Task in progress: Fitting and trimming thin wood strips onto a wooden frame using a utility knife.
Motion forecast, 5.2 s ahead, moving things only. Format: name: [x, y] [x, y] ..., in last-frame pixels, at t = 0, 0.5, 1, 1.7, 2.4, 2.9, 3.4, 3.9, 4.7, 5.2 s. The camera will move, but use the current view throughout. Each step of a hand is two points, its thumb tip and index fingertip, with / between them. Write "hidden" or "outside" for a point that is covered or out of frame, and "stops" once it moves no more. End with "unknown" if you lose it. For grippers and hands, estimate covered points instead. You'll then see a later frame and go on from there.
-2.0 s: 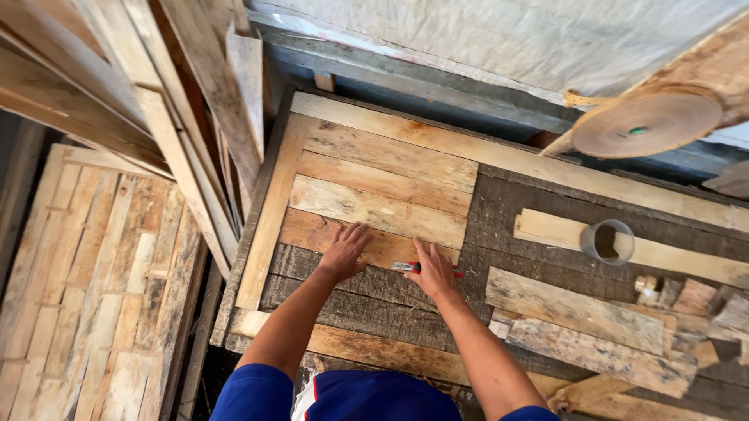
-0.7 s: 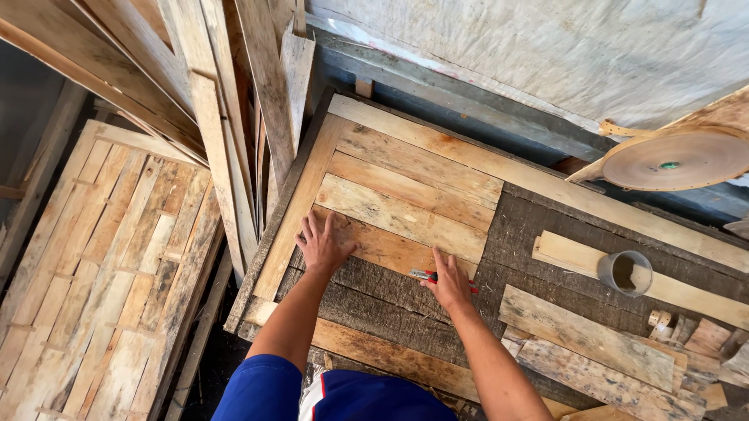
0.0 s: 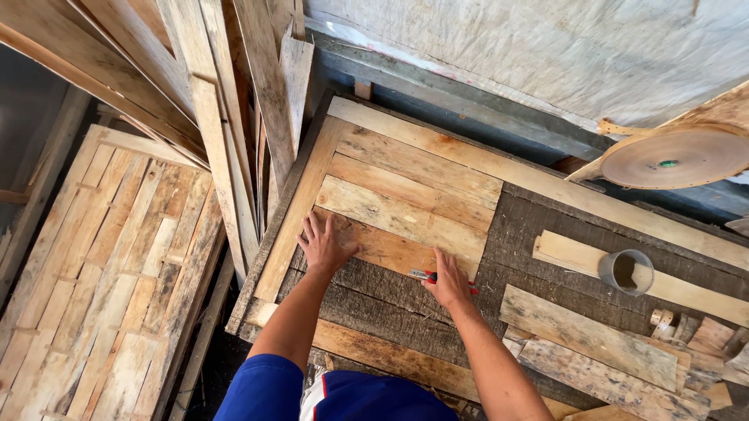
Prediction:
red utility knife: [435, 277] [436, 277] [436, 278] [438, 291] [561, 334] [598, 359] [635, 337] [568, 305] [477, 319] [435, 310]
pale grey-streaked wood strip: [589, 337] [589, 337] [589, 337] [589, 337] [603, 343] [594, 338] [612, 322] [535, 298] [430, 308] [397, 293]
left hand: [360, 251]/[330, 213] [361, 248]/[330, 210] [362, 249]/[331, 209] [362, 251]/[344, 226] [487, 304]/[483, 287] [520, 322]/[525, 312] [533, 312]/[503, 280] [566, 351]/[534, 298] [421, 336]/[430, 299] [383, 311]/[398, 282]
right hand: [422, 284]/[438, 246] [421, 285]/[439, 246] [421, 285]/[440, 248] [429, 295]/[438, 266] [556, 334]/[568, 317] [591, 363]/[599, 342] [627, 333]/[636, 325] [558, 302]/[561, 307] [461, 339]/[473, 296] [420, 328]/[435, 284]

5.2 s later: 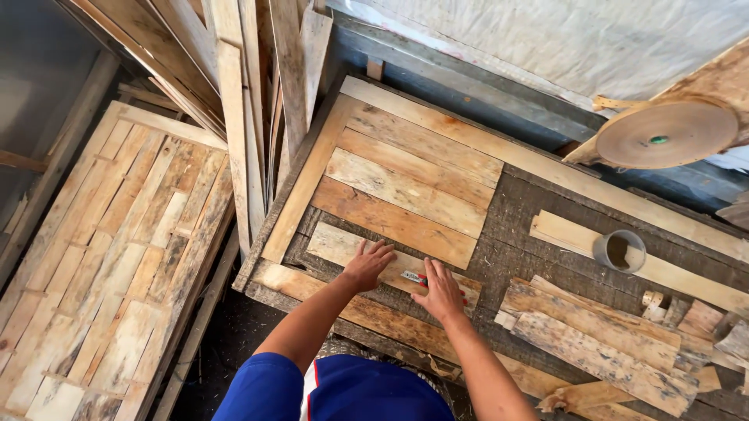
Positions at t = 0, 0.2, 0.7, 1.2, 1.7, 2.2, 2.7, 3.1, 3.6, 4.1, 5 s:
red utility knife: [427, 281] [417, 274] [408, 269] [407, 267] [407, 268] [407, 266] [407, 267] [407, 265] [412, 258] [390, 243] [369, 233]
pale grey-streaked wood strip: [393, 268] [386, 259] [377, 255] stops
left hand: [379, 282]/[394, 256] [369, 271]/[388, 247] [357, 266]/[376, 242] [356, 266]/[373, 241] [356, 265]/[370, 242] [359, 266]/[369, 241] [352, 250]/[330, 212] [352, 252]/[324, 209] [353, 246]/[327, 207] [353, 249]/[323, 206] [352, 250]/[321, 205]
right hand: [413, 297]/[428, 257] [404, 291]/[421, 252] [394, 288]/[412, 249] [394, 285]/[410, 249] [394, 284]/[410, 250] [394, 284]/[407, 250] [394, 284]/[409, 249] [394, 284]/[409, 249] [404, 265]/[417, 248] [395, 253]/[387, 232] [388, 246]/[369, 221]

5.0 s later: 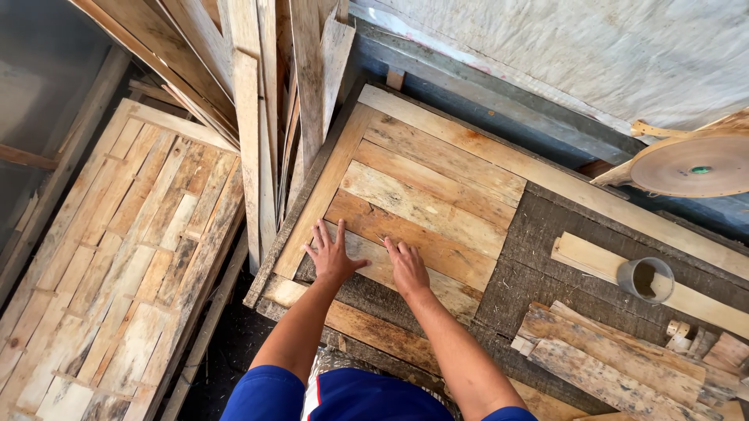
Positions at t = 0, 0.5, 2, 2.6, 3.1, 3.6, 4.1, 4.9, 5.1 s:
red utility knife: [390, 249] [414, 251] [413, 275] [451, 297] [508, 330] [600, 368] [630, 369] [623, 355] [628, 348]
brown wood strip: [612, 351] [612, 351] [612, 351] [612, 351] [612, 351] [636, 358] [677, 374] outside outside
dark-speckled tan wood strip: [620, 387] [620, 387] [620, 387] [620, 387] [620, 387] [628, 387] [627, 384] [625, 357] [627, 354]
left hand: [370, 266]/[339, 218] [370, 265]/[339, 218] [371, 267]/[340, 219] [374, 269]/[366, 228] [462, 309]/[463, 286] [546, 337]/[543, 312] [552, 320]/[544, 310] [543, 293]/[537, 297] [536, 304]/[533, 300]
right hand: [409, 263]/[389, 237] [426, 264]/[417, 236] [402, 292]/[416, 262] [446, 303]/[455, 290] [501, 336]/[513, 323] [592, 366]/[611, 350] [608, 374]/[645, 351] [607, 367]/[623, 354] [620, 354]/[633, 344]

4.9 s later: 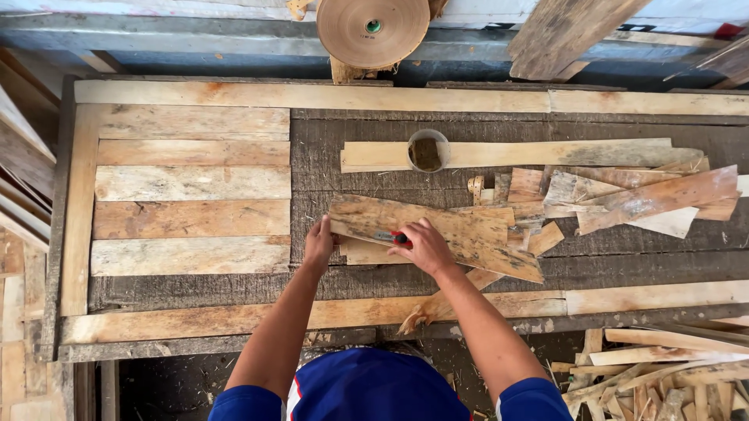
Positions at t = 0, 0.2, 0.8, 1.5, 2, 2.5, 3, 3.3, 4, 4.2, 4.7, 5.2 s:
red utility knife: [399, 237] [403, 230] [409, 229] [426, 218] [411, 230] [393, 236] [379, 227] [362, 235] [336, 233] [327, 242] [271, 253] [212, 262]
brown wood strip: [433, 222] [433, 222] [433, 222] [422, 221] [421, 221] [384, 233] [340, 235] [315, 218] [268, 267] [244, 282] [92, 304] outside
dark-speckled tan wood strip: [437, 236] [435, 232] [446, 232] [458, 219] [465, 210] stops
left hand: [325, 218]/[332, 223] [334, 230]/[335, 227] [330, 238]/[330, 234] [338, 226]/[322, 214] [330, 216]/[317, 222] [317, 223]/[320, 224] [299, 226]/[293, 223] [311, 238]/[304, 232] [290, 249]/[295, 246] [279, 256]/[282, 253] [220, 272]/[211, 251] [158, 295]/[149, 268]
right hand: [389, 255]/[402, 237] [399, 238]/[406, 224] [414, 238]/[417, 220] [431, 228]/[435, 216] [413, 238]/[419, 226] [388, 239]/[394, 222] [367, 233]/[375, 232] [347, 234]/[349, 233] [332, 238]/[329, 218] [327, 249]/[327, 239] [263, 261]/[272, 253] [204, 270]/[214, 257]

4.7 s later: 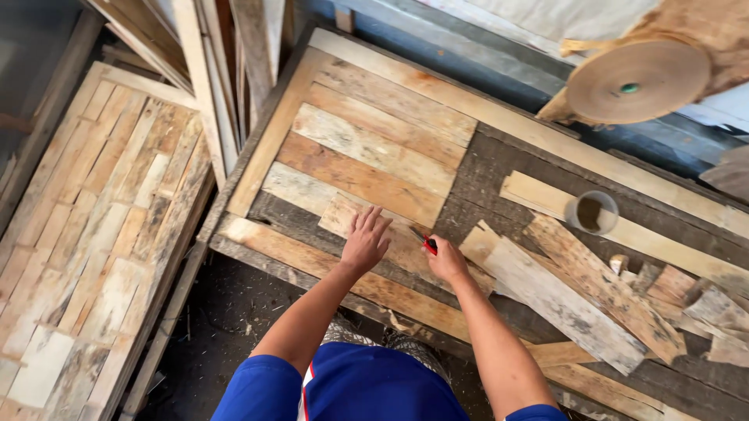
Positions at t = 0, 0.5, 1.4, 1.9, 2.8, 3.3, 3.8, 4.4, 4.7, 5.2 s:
red utility knife: [429, 244] [373, 227] [361, 226] [359, 225] [374, 224] [435, 246] [439, 262] stops
brown wood strip: [405, 247] [347, 233] [339, 232] stops
left hand: [388, 242]/[389, 220] [325, 235]/[329, 209] [313, 235]/[318, 208] [312, 236]/[317, 208] [311, 236]/[317, 210] [322, 245]/[325, 218] [343, 254]/[328, 218] [345, 253]/[330, 219] [345, 254]/[330, 219] [348, 262]/[330, 218]
right hand: [421, 248]/[429, 245] [365, 230]/[375, 223] [354, 230]/[363, 229] [352, 229]/[359, 228] [370, 226]/[374, 225] [430, 245]/[438, 241] [430, 261]/[437, 258] stops

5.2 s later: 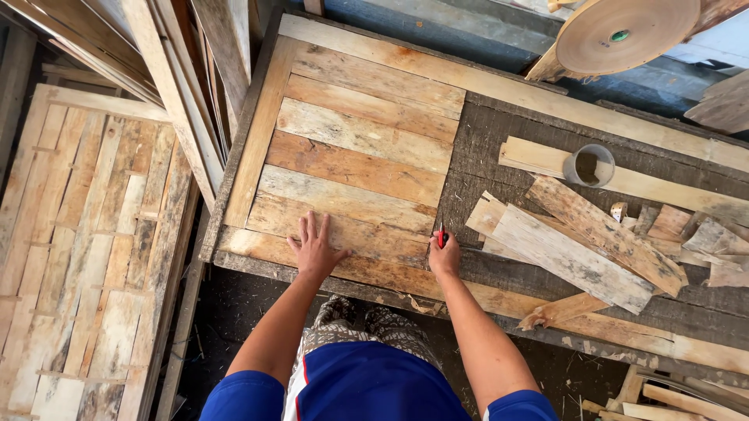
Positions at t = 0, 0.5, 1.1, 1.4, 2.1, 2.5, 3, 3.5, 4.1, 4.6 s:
red utility knife: [442, 237] [437, 238] [364, 213] [309, 210] [292, 206] [301, 208] [304, 206] [305, 208] [321, 213] [330, 217]
left hand: [352, 255]/[326, 213] [352, 253]/[325, 212] [303, 232]/[283, 210] [304, 233]/[284, 209] [303, 237]/[283, 209] [304, 236]/[284, 209] [302, 231]/[280, 205] [305, 235]/[278, 192] stops
right hand: [433, 236]/[437, 233] [430, 235]/[435, 232] [358, 222]/[361, 214] [317, 217]/[306, 197] [307, 211]/[287, 196] [320, 211]/[295, 197] [326, 210]/[299, 200] [329, 212]/[303, 202] [348, 219]/[317, 208] [359, 224]/[329, 214]

